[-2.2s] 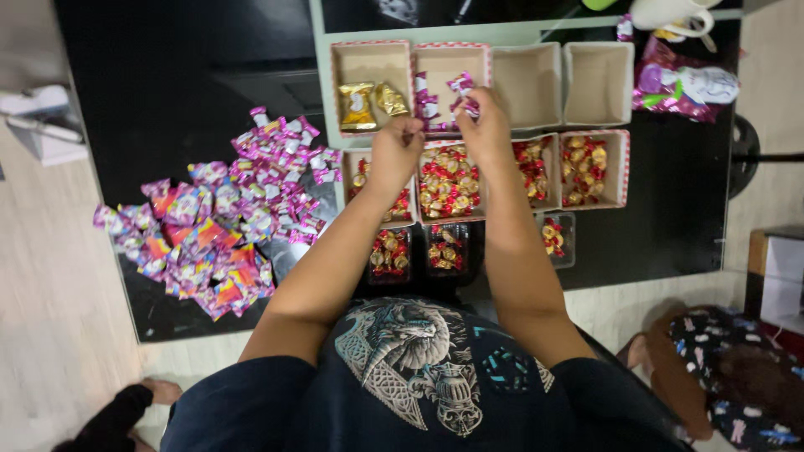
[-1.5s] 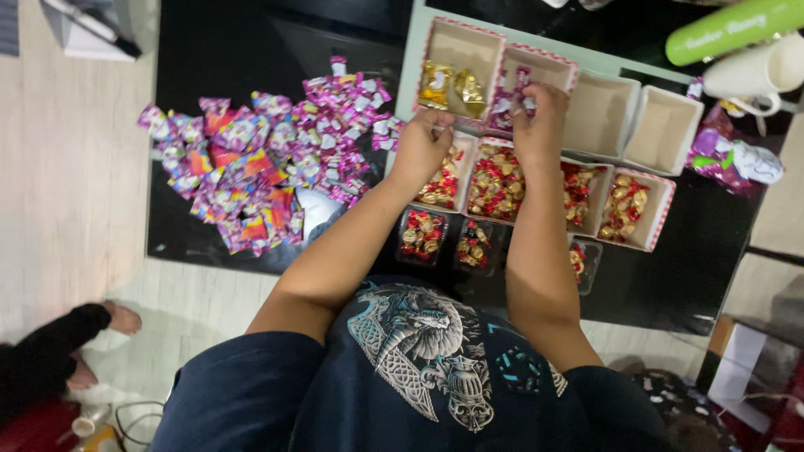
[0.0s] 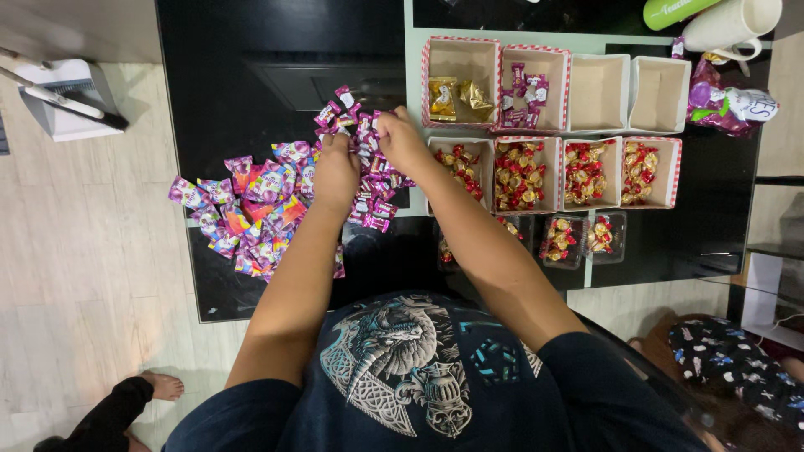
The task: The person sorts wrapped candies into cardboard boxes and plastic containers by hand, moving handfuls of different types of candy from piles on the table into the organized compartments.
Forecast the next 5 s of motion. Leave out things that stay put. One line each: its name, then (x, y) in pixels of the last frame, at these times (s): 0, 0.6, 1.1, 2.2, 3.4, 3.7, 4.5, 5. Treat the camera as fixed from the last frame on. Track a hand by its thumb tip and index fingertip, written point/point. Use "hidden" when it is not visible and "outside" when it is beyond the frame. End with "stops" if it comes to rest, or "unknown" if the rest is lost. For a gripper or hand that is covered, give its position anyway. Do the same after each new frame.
handful of purple candies: (377, 127) (478, 109) (506, 96) (493, 91) hidden hidden hidden hidden
small purple candy: hidden (384, 129) (412, 124) (467, 83) hidden hidden hidden hidden
handful of purple candies: hidden hidden hidden hidden (362, 161) (362, 164) (432, 149) (519, 99)
small purple candy: hidden hidden hidden hidden hidden hidden (354, 183) (389, 168)
left hand: (351, 156)/(348, 144) (390, 129)/(387, 126) (426, 131)/(422, 130) (472, 88)/(467, 79) (351, 220)/(329, 176) (352, 209)/(340, 177) (372, 185)/(349, 177) (415, 173)/(392, 160)
right hand: (385, 135)/(383, 134) (467, 112)/(474, 105) (519, 104)/(519, 82) (550, 133)/(560, 119) (371, 214)/(349, 153) (374, 193)/(360, 167) (422, 151)/(426, 138) (505, 98)/(509, 86)

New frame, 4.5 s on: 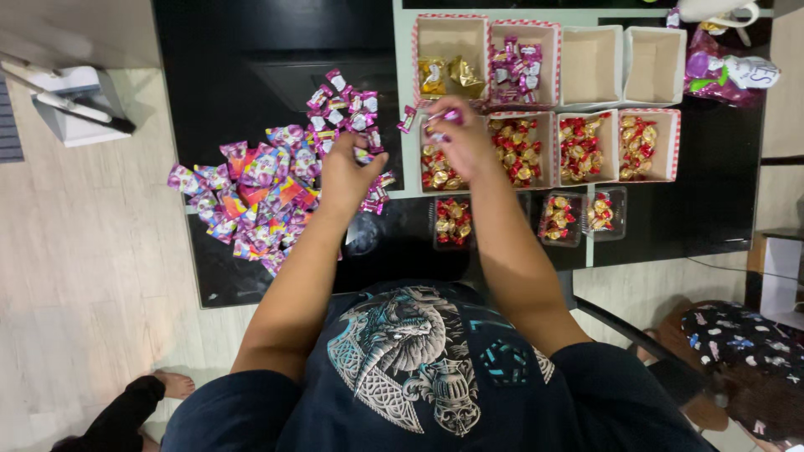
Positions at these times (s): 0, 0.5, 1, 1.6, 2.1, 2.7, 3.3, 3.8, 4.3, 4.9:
handful of purple candies: (442, 123) (529, 73) (521, 71) (493, 66) hidden hidden hidden hidden hidden hidden
small purple candy: (364, 156) (399, 140) (410, 139) (380, 145) hidden hidden hidden hidden hidden hidden
handful of purple candies: hidden hidden hidden hidden hidden (359, 141) (403, 141) (527, 87) (526, 63) (506, 66)
small purple candy: hidden hidden hidden hidden hidden hidden hidden hidden (311, 131) (419, 117)
left hand: (382, 158)/(360, 150) (425, 145)/(402, 132) (435, 143)/(414, 128) (405, 149)/(382, 135) (331, 196)/(320, 178) (358, 198)/(337, 166) (354, 160)/(356, 143) (337, 151)/(337, 137) (317, 160)/(311, 143) (425, 117)/(419, 108)
right hand: (432, 126)/(436, 112) (515, 73)/(519, 60) (515, 74)/(516, 60) (485, 87)/(490, 58) (365, 218)/(331, 164) (371, 165)/(358, 155) (402, 134)/(407, 128) (520, 81)/(531, 75) (514, 73)/(525, 50) (452, 113)/(440, 103)

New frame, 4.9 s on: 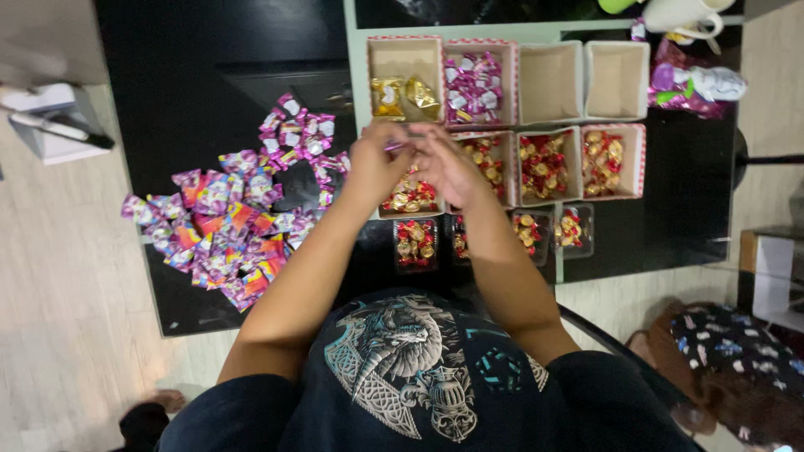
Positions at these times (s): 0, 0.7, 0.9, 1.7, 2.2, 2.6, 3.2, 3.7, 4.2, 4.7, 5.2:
small purple candy: (396, 146) (443, 102) hidden hidden hidden hidden hidden hidden hidden hidden hidden
handful of purple candies: (299, 132) (299, 132) (299, 132) (327, 148) (337, 149) (354, 145) (498, 97) (511, 87) (511, 91) (495, 86) hidden
small purple candy: hidden hidden hidden hidden hidden hidden hidden (345, 145) (334, 134) (467, 100) hidden
left hand: (402, 146)/(395, 137) (438, 115)/(441, 85) (338, 135)/(316, 108) (331, 164)/(315, 125) (328, 157)/(326, 148) (330, 175)/(328, 159) (346, 164)/(337, 133) (343, 159)/(338, 150) (333, 142)/(331, 136) (464, 107)/(465, 92) (418, 112)/(413, 91)
right hand: (431, 137)/(418, 128) (463, 122)/(468, 104) (381, 161)/(389, 124) (342, 180)/(318, 124) (344, 147)/(341, 149) (351, 145)/(353, 141) (487, 98)/(489, 92) (507, 90)/(507, 83) (505, 95)/(505, 84) (512, 125)/(518, 109) (495, 135)/(497, 119)

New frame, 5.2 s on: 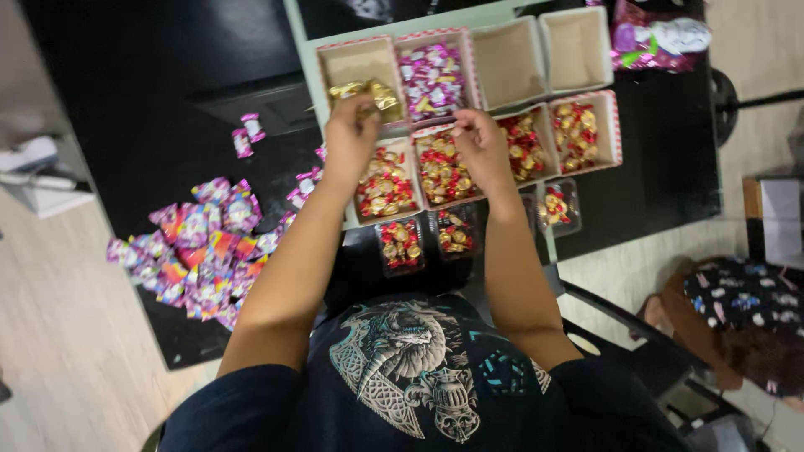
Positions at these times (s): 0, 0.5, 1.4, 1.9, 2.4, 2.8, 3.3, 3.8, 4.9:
handful of purple candies: hidden (312, 180) (323, 189) (335, 160) (457, 91) (464, 86) (444, 91) hidden hidden
small purple candy: hidden hidden hidden (305, 172) (355, 144) (373, 138) (388, 131) (410, 86) hidden
left hand: (375, 118)/(367, 99) (310, 213)/(295, 186) (312, 197)/(305, 184) (309, 177)/(307, 177) (360, 149)/(359, 150) (376, 148)/(377, 151) (391, 136)/(386, 145) (415, 94)/(412, 84) (303, 239)/(288, 210)
right hand: (456, 131)/(456, 115) (342, 205)/(305, 175) (331, 189)/(316, 178) (331, 171)/(326, 164) (454, 97)/(456, 79) (470, 98)/(473, 63) (473, 106)/(469, 100) (452, 145)/(447, 134) (336, 239)/(290, 203)

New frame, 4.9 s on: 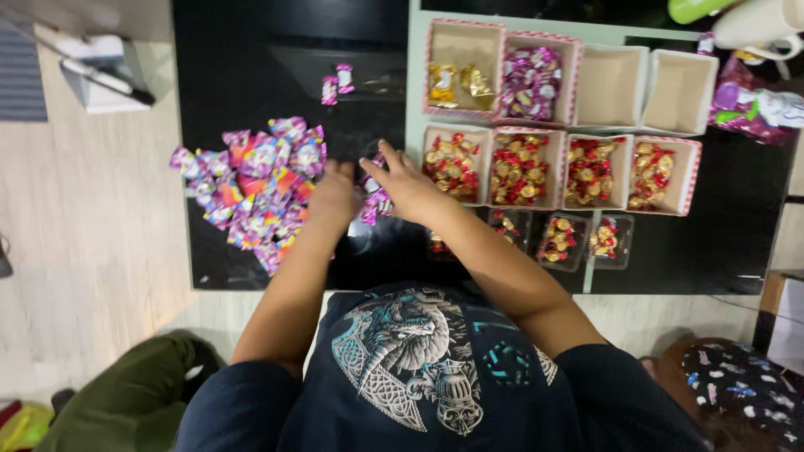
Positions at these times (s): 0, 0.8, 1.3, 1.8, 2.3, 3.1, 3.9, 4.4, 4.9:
small purple candy: (376, 167) (397, 160) (410, 155) (548, 99) (542, 95) hidden hidden hidden hidden
small purple candy: hidden hidden (395, 189) (390, 182) (400, 170) hidden hidden hidden hidden
small purple candy: hidden (392, 228) (392, 228) (392, 228) (392, 228) (392, 228) (392, 228) (375, 200) (388, 191)
left hand: (356, 200)/(349, 168) (379, 219)/(381, 187) (386, 206)/(387, 193) (386, 205)/(390, 181) (401, 176)/(397, 167) (388, 133)/(386, 125) (355, 204)/(354, 183) (354, 211)/(355, 191) (383, 192)/(382, 179)
right hand: (392, 207)/(360, 160) (387, 179)/(383, 174) (402, 159)/(400, 154) (536, 98)/(540, 88) (547, 102)/(550, 92) (423, 195)/(423, 178) (387, 203)/(376, 195) (390, 199)/(379, 189) (390, 201)/(391, 181)

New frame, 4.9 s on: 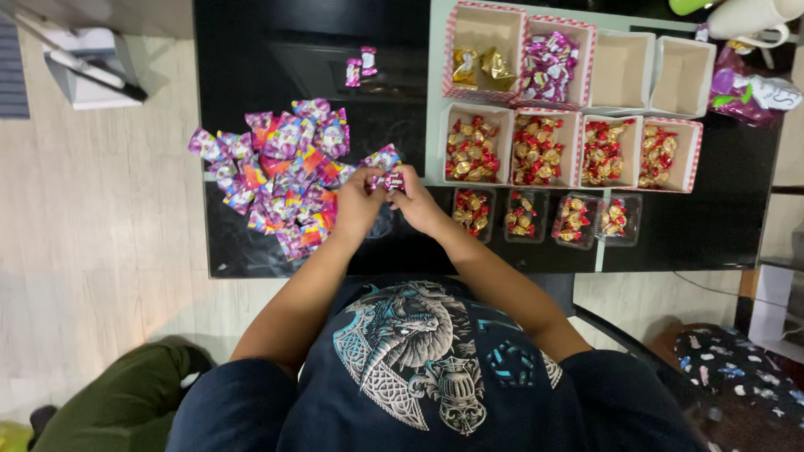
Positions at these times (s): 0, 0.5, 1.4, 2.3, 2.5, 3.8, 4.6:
small purple candy: (391, 182) (483, 151) hidden hidden hidden hidden hidden
small purple candy: (353, 72) (353, 72) hidden (418, 70) (552, 52) hidden hidden
small purple candy: (368, 62) (368, 62) (357, 55) (429, 81) (552, 56) hidden hidden
bunch of multicolored candy packets: (279, 173) (279, 173) (279, 173) (279, 173) (279, 173) (253, 167) (281, 161)
left hand: (382, 185)/(382, 171) (476, 143)/(485, 130) (349, 106)/(346, 87) (413, 94)/(411, 83) (466, 83)/(467, 68) (290, 190)/(273, 173) (310, 191)/(291, 166)
right hand: (389, 194)/(389, 174) (481, 147)/(478, 127) (380, 112)/(365, 75) (428, 105)/(427, 99) (529, 74)/(531, 65) (339, 199)/(319, 151) (338, 180)/(318, 160)

